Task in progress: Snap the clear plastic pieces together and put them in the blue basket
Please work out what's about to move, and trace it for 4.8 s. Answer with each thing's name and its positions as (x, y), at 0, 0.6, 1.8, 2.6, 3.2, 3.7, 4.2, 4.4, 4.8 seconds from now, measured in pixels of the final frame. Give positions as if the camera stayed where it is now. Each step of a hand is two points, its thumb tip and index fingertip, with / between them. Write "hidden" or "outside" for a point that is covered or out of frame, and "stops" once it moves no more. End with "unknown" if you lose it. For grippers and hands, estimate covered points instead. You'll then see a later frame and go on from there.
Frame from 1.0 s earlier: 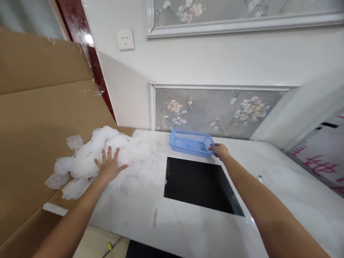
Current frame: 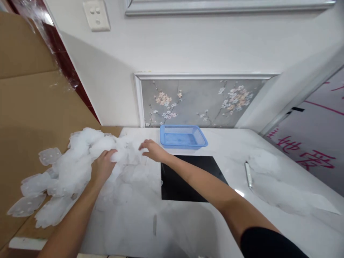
clear plastic piece: hidden hidden (188, 161) (194, 167) (194, 167) (191, 168) (197, 175) (196, 175) (202, 167)
left hand: (114, 158)/(116, 151) (146, 154)/(143, 144) (188, 171)/(190, 160) (176, 167)/(175, 167) (176, 157)/(171, 158) (176, 162)/(173, 160) (175, 163)/(173, 161) (175, 163)/(174, 162) (175, 166)/(174, 160)
right hand: (142, 156)/(138, 153) (160, 172)/(158, 175) (208, 169)/(207, 168) (210, 164)/(201, 156) (199, 164)/(199, 162) (189, 176)/(184, 169) (195, 214)/(197, 216) (203, 173)/(197, 173) (203, 163)/(205, 163)

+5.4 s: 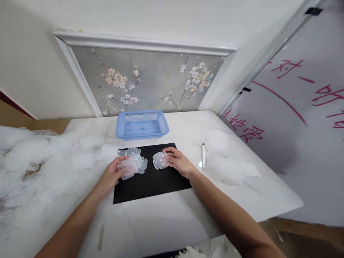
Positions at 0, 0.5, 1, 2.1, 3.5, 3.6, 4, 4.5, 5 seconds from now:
clear plastic piece: (160, 161) (160, 158) (158, 160) (166, 163) (169, 165) (171, 164) hidden hidden hidden
clear plastic piece: (127, 168) (128, 168) (129, 168) (139, 169) (159, 160) (168, 162) hidden hidden hidden
clear plastic piece: (141, 165) (141, 165) (141, 165) hidden (141, 167) (144, 170) (149, 175) (148, 174) (155, 162)
left hand: (129, 167)/(129, 158) (128, 172)/(130, 158) (130, 175)/(132, 156) (129, 183)/(139, 160) (141, 175)/(143, 177) (144, 178)/(146, 181) (133, 168)/(135, 167) (132, 169)/(134, 168) (130, 164)/(128, 169)
right hand: (165, 155)/(165, 151) (167, 158)/(165, 150) (162, 160)/(162, 158) (164, 155)/(169, 157) (165, 155)/(162, 154) (166, 154)/(166, 155) (158, 177)/(157, 168) (155, 180)/(154, 179) (160, 155)/(162, 157)

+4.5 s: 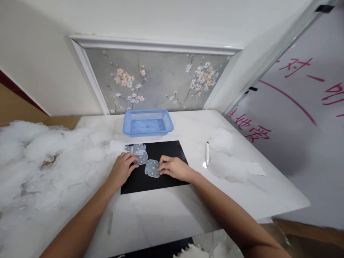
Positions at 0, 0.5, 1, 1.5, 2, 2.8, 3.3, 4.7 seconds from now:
clear plastic piece: (153, 168) (160, 157) (172, 163) hidden hidden hidden hidden hidden
clear plastic piece: (141, 158) (140, 160) (140, 163) (145, 161) (160, 159) hidden hidden hidden
clear plastic piece: hidden (139, 149) (139, 149) (139, 149) (141, 154) (141, 166) (151, 159) hidden
clear plastic piece: hidden hidden hidden hidden hidden (131, 156) (132, 155) (143, 166)
left hand: (138, 163)/(139, 163) (136, 157)/(134, 162) (133, 152)/(139, 154) (137, 155)/(143, 155) (142, 163)/(144, 163) (129, 155)/(132, 152) (137, 161)/(135, 163) (125, 160)/(126, 159)
right hand: (160, 174)/(158, 173) (165, 150)/(166, 152) (166, 150)/(164, 153) (155, 161)/(156, 163) (164, 156)/(162, 152) (154, 165)/(156, 163) (156, 155)/(156, 157) (149, 175)/(145, 171)

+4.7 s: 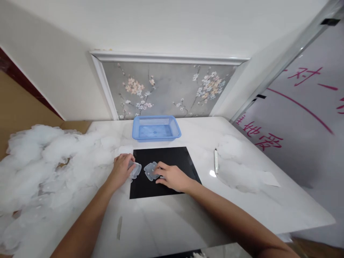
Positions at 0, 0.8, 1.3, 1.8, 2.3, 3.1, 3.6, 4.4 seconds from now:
clear plastic piece: (152, 171) (169, 159) (169, 159) (169, 160) (162, 163) hidden hidden hidden
clear plastic piece: (135, 170) (144, 167) (145, 168) (147, 166) (146, 167) (149, 167) (162, 165) (167, 158)
left hand: (135, 164)/(135, 162) (142, 168)/(143, 153) (140, 171)/(142, 153) (143, 162)/(145, 155) (144, 171)/(145, 153) (145, 171)/(147, 156) (142, 175)/(147, 155) (137, 178)/(145, 158)
right hand: (157, 179)/(154, 175) (173, 159)/(171, 156) (177, 157)/(172, 155) (174, 157)/(172, 156) (165, 155)/(166, 156) (161, 160)/(148, 152) (170, 163)/(166, 165) (172, 156)/(170, 152)

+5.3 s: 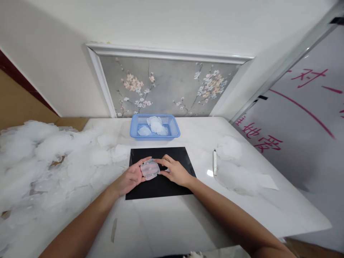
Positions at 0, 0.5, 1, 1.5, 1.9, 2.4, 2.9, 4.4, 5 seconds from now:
clear plastic piece: (150, 170) (164, 160) (166, 162) (174, 168) hidden hidden hidden hidden hidden
clear plastic piece: hidden hidden (143, 157) (151, 166) (152, 167) (165, 166) (165, 167) hidden hidden
clear plastic piece: hidden hidden hidden (141, 157) (141, 157) (143, 159) (142, 160) (165, 168) (165, 167)
clear plastic piece: hidden hidden hidden hidden hidden hidden hidden (125, 172) (145, 168)
left hand: (140, 181)/(152, 158) (128, 155)/(128, 151) (142, 164)/(143, 161) (147, 173)/(150, 163) (147, 174)/(149, 156) (142, 161)/(142, 156) (139, 162)/(139, 154) (126, 172)/(128, 170) (143, 161)/(141, 163)
right hand: (159, 171)/(153, 163) (167, 158)/(167, 157) (169, 156)/(167, 157) (166, 158)/(166, 157) (160, 171)/(155, 163) (168, 160)/(164, 159) stops

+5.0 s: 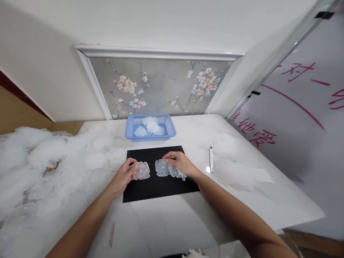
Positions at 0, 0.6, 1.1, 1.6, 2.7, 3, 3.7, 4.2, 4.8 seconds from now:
clear plastic piece: (141, 171) (144, 171) (158, 165) (158, 164) hidden hidden hidden hidden hidden
clear plastic piece: hidden hidden hidden (114, 170) (141, 170) (142, 171) (159, 166) (161, 164) hidden
clear plastic piece: hidden hidden hidden hidden hidden hidden (113, 160) (142, 172) (143, 173)
left hand: (139, 163)/(138, 165) (133, 158)/(143, 159) (116, 179)/(119, 174) (121, 172)/(117, 174) (130, 157)/(142, 158) (134, 159)/(143, 159) (116, 158)/(116, 158) (140, 165)/(137, 167) (134, 160)/(141, 160)
right hand: (164, 160)/(163, 160) (155, 174)/(149, 165) (164, 162)/(161, 163) (171, 167)/(161, 157) (161, 165)/(158, 160) (150, 172)/(147, 174) (162, 160)/(163, 165) (161, 156)/(167, 161) (152, 176)/(146, 168)

